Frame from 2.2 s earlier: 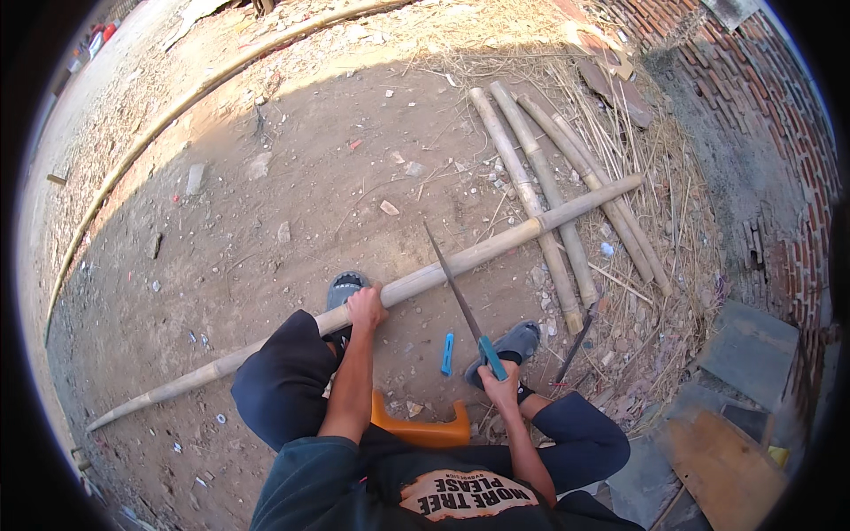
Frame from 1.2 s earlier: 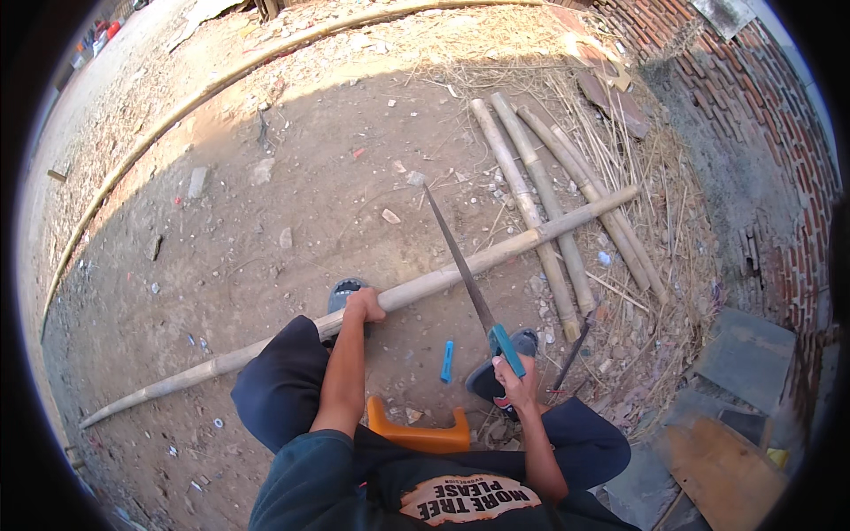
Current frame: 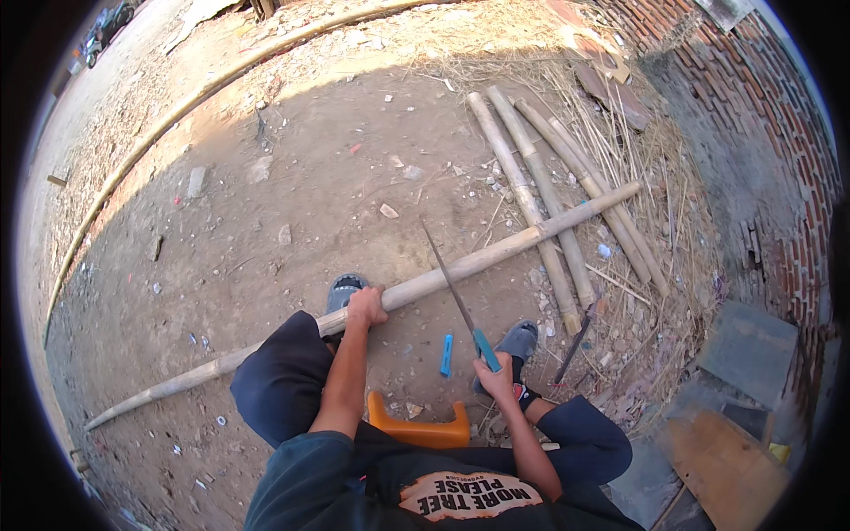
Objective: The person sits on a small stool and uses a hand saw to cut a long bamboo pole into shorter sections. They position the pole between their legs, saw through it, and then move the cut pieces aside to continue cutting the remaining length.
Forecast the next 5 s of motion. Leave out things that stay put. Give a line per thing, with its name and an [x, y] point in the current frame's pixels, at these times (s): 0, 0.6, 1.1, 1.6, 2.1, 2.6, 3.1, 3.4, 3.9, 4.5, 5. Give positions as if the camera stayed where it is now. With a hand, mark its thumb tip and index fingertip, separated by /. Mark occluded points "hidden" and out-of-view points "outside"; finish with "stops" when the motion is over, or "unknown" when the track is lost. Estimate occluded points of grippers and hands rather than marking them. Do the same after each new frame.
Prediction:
hand saw with teal handle: [464, 309] [455, 296] [457, 295] [455, 290] [456, 294] [460, 293] [459, 309] [478, 341] [467, 314] [461, 289] [478, 296]
right hand: [478, 366]/[489, 374] [469, 356]/[481, 365] [472, 349]/[483, 360] [467, 347]/[479, 357] [468, 348]/[479, 357] [473, 349]/[484, 359] [471, 364]/[483, 374] [490, 394]/[500, 403] [483, 372]/[492, 381] [472, 339]/[479, 349] [488, 359]/[498, 370]

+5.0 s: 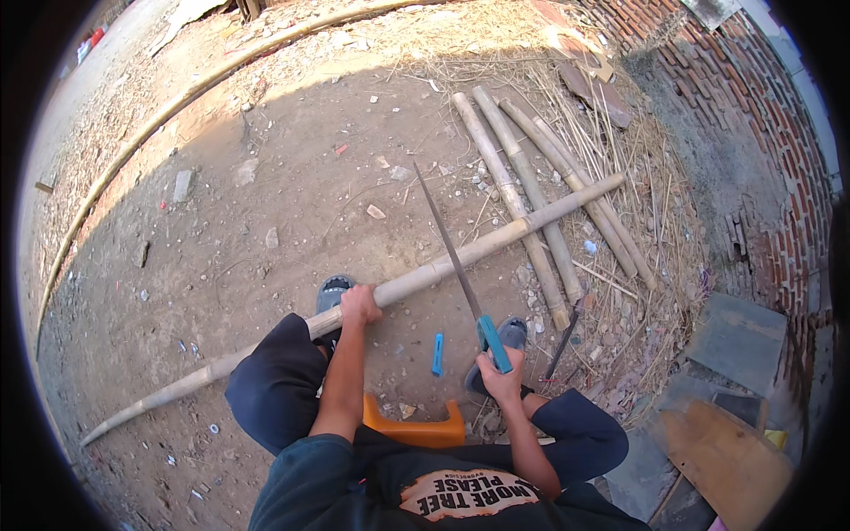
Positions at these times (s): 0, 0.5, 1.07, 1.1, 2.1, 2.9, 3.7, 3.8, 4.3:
hand saw with teal handle: [469, 292] [467, 341] [465, 336] [463, 332] [449, 300] [466, 258] [625, 260] [624, 294] [564, 359]
right hand: [481, 355]/[491, 366] [483, 392]/[495, 402] [477, 390]/[488, 400] [475, 381]/[486, 390] [464, 352]/[473, 361] [474, 237]/[481, 247] [646, 305]/[641, 303] [625, 352]/[628, 346] [510, 425]/[517, 421]

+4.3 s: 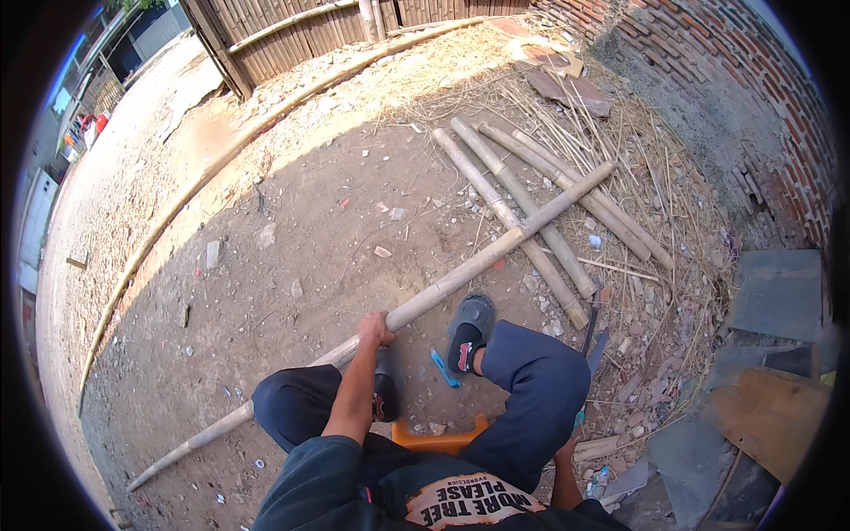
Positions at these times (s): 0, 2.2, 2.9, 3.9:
long bamboo pole: [341, 354] [382, 334] [388, 342] [387, 321]
left hand: [393, 334]/[390, 317] [387, 374]/[382, 343] [371, 384]/[373, 345] [372, 410]/[379, 377]
right hand: [550, 434]/[557, 429] [513, 222]/[508, 235] [509, 237]/[513, 247] [545, 232]/[546, 216]

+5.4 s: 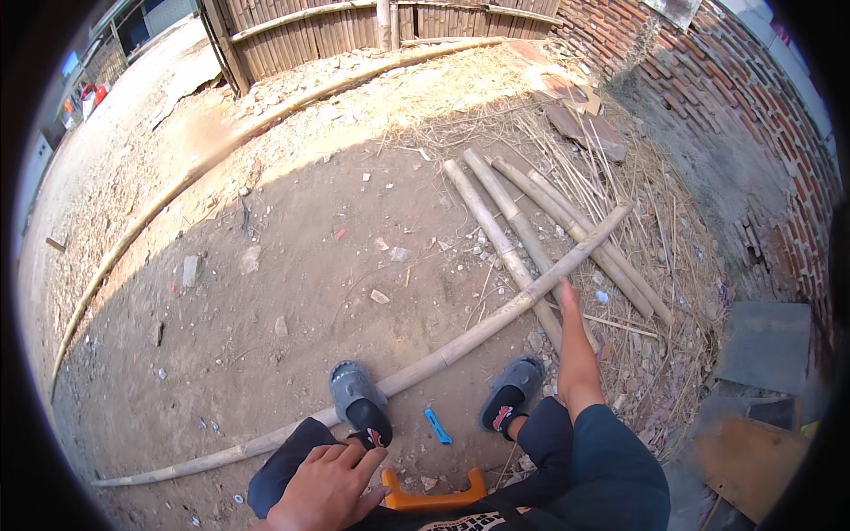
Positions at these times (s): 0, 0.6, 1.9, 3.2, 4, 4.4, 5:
long bamboo pole: [394, 384] [387, 388] outside stops
short thick bamboo section: hidden hidden [595, 348] [242, 351] [394, 203] [394, 218] [451, 204]
left hand: [380, 491]/[380, 456] [382, 450]/[376, 422] [380, 452]/[370, 423] [185, 396]/[176, 350] [388, 340]/[351, 202] [426, 318]/[399, 226] [370, 295]/[337, 230]
right hand: [561, 276]/[562, 283] [567, 253]/[566, 264] [623, 297]/[621, 286] [543, 425]/[549, 392] [385, 301]/[398, 239] [390, 341]/[389, 256] [446, 266]/[482, 212]

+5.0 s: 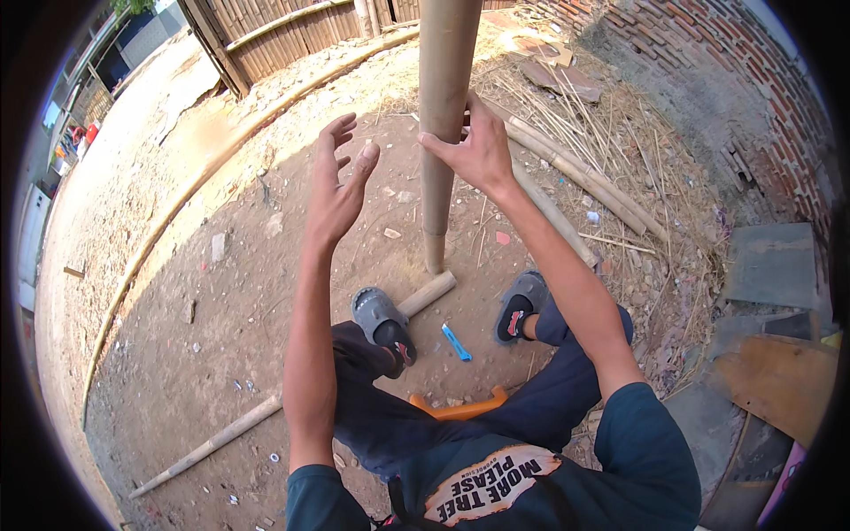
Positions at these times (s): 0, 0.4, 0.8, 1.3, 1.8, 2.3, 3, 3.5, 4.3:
long bamboo pole: [272, 404] [272, 404] [272, 404] [272, 404] [272, 404] [272, 404] [314, 382] [328, 359] [381, 286]
short thick bamboo section: [441, 126] [587, 126] [582, 219] [579, 317] [542, 269] [550, 269] stops
left hand: [376, 146]/[353, 120] [385, 177]/[363, 150] [401, 201]/[383, 176] [392, 233]/[373, 212] [405, 240]/[387, 221] [354, 279]/[341, 259] [378, 377]/[364, 363] [384, 342]/[375, 325] [415, 274]/[397, 234]
right hand: [428, 137]/[449, 103] [656, 102]/[658, 105] [659, 255]/[646, 257] [621, 377]/[607, 375] [601, 400]/[589, 405] [631, 334]/[626, 331] [614, 279]/[611, 268] [621, 286]/[617, 277] [622, 290]/[616, 281]

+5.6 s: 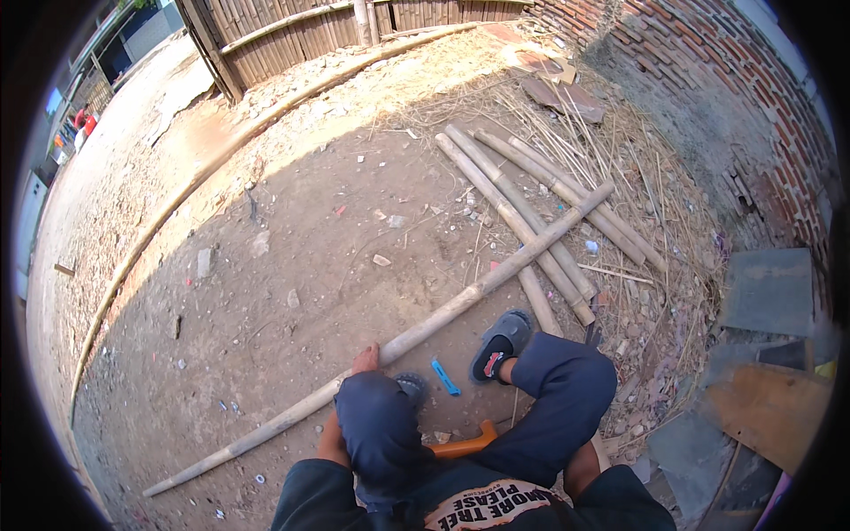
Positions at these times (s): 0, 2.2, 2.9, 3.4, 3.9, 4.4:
long bamboo pole: [382, 356] [371, 369] stops
short thick bamboo section: [549, 324] [539, 291] [496, 279] [515, 264] [518, 262] [509, 272]
left hand: [381, 373]/[375, 349] [472, 339]/[464, 298] [455, 339]/[444, 315] [469, 321]/[463, 301] [474, 314]/[467, 293] [471, 320]/[464, 293]
right hand: [575, 394]/[577, 381] [566, 294]/[554, 272] [554, 289]/[553, 262] [580, 336]/[577, 308] [572, 360]/[571, 334] [573, 360]/[571, 335]

